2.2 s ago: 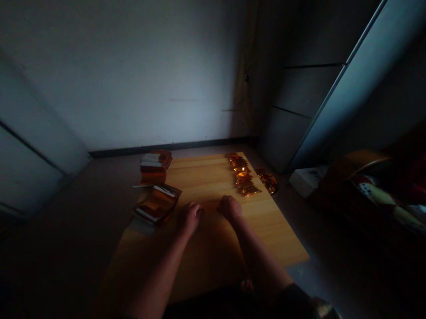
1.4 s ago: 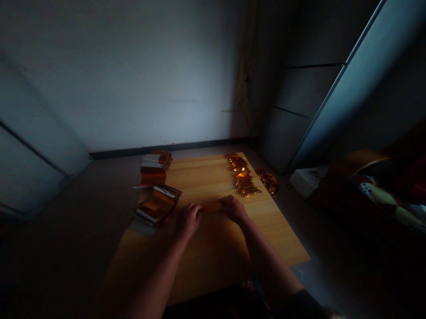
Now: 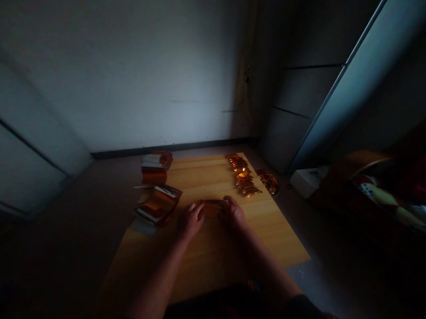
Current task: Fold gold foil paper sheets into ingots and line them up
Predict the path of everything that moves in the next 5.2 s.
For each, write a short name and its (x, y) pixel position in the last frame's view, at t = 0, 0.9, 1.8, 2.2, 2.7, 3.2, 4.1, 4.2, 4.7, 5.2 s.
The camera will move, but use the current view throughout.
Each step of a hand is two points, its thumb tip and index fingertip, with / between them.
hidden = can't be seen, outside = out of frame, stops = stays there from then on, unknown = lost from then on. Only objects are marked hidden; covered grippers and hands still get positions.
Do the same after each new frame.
gold foil paper sheet: (212, 208) (212, 206) (210, 200) (209, 196) (209, 197) (210, 195) (207, 197) (207, 197) (210, 196) (211, 195)
left hand: (202, 213)/(204, 204) (203, 211)/(205, 211) (202, 204)/(202, 207) stops
right hand: (220, 212)/(219, 206) (220, 211)/(219, 213) (220, 201)/(219, 201) (219, 196)/(218, 197) (219, 194)/(219, 197) (217, 196)/(216, 198) (207, 200)/(214, 194) (209, 201)/(214, 194) (222, 197)/(221, 196) (222, 193)/(221, 192)

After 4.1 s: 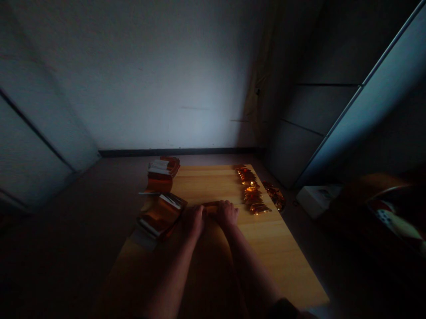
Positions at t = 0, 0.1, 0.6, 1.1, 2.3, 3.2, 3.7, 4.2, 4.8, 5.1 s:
left hand: (201, 211)/(204, 210) (201, 211)/(204, 210) (202, 212)/(205, 211) (204, 212)/(206, 212) (204, 216)/(206, 219) (199, 220)/(208, 217) (200, 221)/(208, 219) (208, 218)/(212, 221) (211, 223)/(214, 221) (209, 224)/(211, 224)
right hand: (210, 212)/(218, 206) (213, 213)/(218, 206) (226, 210)/(225, 209) (227, 206)/(226, 204) (223, 212)/(222, 208) (225, 213)/(221, 213) (225, 216)/(222, 216) (223, 210)/(221, 198) (219, 209)/(217, 210) (215, 216)/(214, 215)

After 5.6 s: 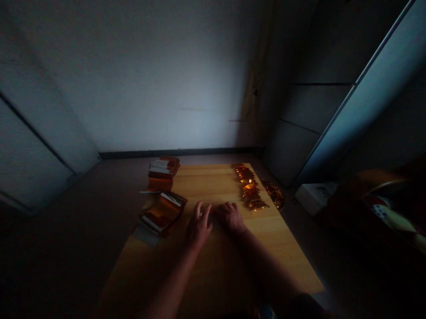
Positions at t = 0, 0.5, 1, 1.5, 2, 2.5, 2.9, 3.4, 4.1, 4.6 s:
left hand: (208, 221)/(210, 207) (209, 221)/(211, 214) (208, 222)/(213, 210) (209, 221)/(213, 210) (207, 220)/(216, 213) (209, 224)/(215, 212) (209, 221)/(214, 218) (209, 221)/(212, 219) (210, 218)/(213, 217) (209, 219)/(212, 214)
right hand: (216, 215)/(213, 212) (217, 221)/(215, 212) (219, 220)/(218, 212) (222, 219)/(220, 211) (222, 223)/(218, 216) (218, 221)/(218, 215) (218, 223)/(218, 215) (220, 216)/(219, 216) (219, 214)/(219, 212) (223, 213)/(220, 213)

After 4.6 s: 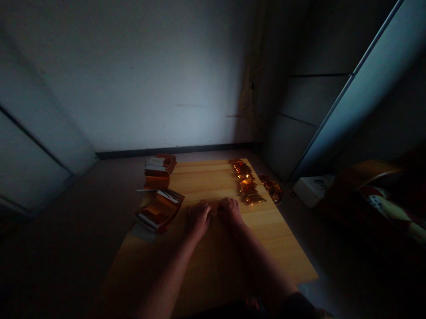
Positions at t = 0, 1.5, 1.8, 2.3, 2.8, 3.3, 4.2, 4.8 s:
left hand: (208, 215)/(211, 210) (203, 210)/(209, 211) (204, 222)/(212, 216) (206, 223)/(212, 213) (204, 224)/(211, 213) (201, 226)/(211, 216) (210, 216)/(213, 217) (208, 216)/(213, 217)
right hand: (221, 209)/(218, 209) (216, 217)/(214, 217) (215, 218)/(212, 216) (216, 216)/(213, 214) (215, 217)/(212, 215) (215, 216)/(211, 212) stops

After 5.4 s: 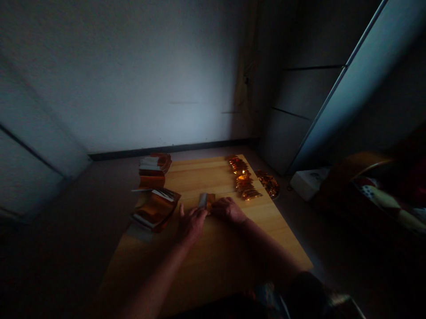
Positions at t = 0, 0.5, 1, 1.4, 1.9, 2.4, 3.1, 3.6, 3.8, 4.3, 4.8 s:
left hand: (204, 216)/(209, 215) (198, 222)/(209, 216) (198, 222)/(208, 215) (198, 223)/(211, 214) (200, 223)/(211, 214) (200, 223)/(211, 214) (200, 210)/(200, 212) (201, 213)/(205, 212) stops
right hand: (213, 215)/(210, 212) (211, 208)/(213, 207) (210, 205)/(211, 205) (210, 205)/(210, 205) (211, 205)/(212, 204) (211, 208)/(212, 205) (210, 222)/(209, 224) (213, 218)/(216, 219) (213, 217)/(214, 220) (214, 214)/(216, 217) (213, 210)/(214, 212)

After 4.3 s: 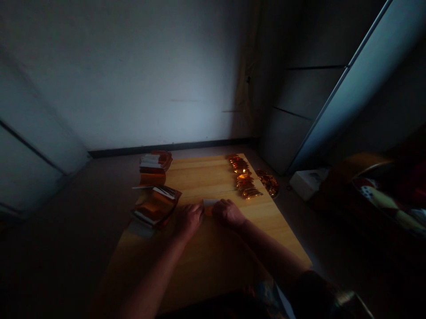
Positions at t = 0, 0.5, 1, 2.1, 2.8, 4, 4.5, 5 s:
left hand: (202, 213)/(204, 211) (203, 213)/(204, 211) (201, 215)/(206, 209) (201, 223)/(206, 218) (207, 223)/(211, 210) (209, 221)/(210, 213) (203, 213)/(205, 214) (200, 214)/(203, 216)
right hand: (214, 213)/(216, 215) (213, 209)/(214, 211) (214, 211)/(213, 212) (215, 206)/(215, 206) (213, 206)/(214, 203) (216, 204)/(216, 202) (216, 218)/(213, 217) (216, 220)/(214, 216)

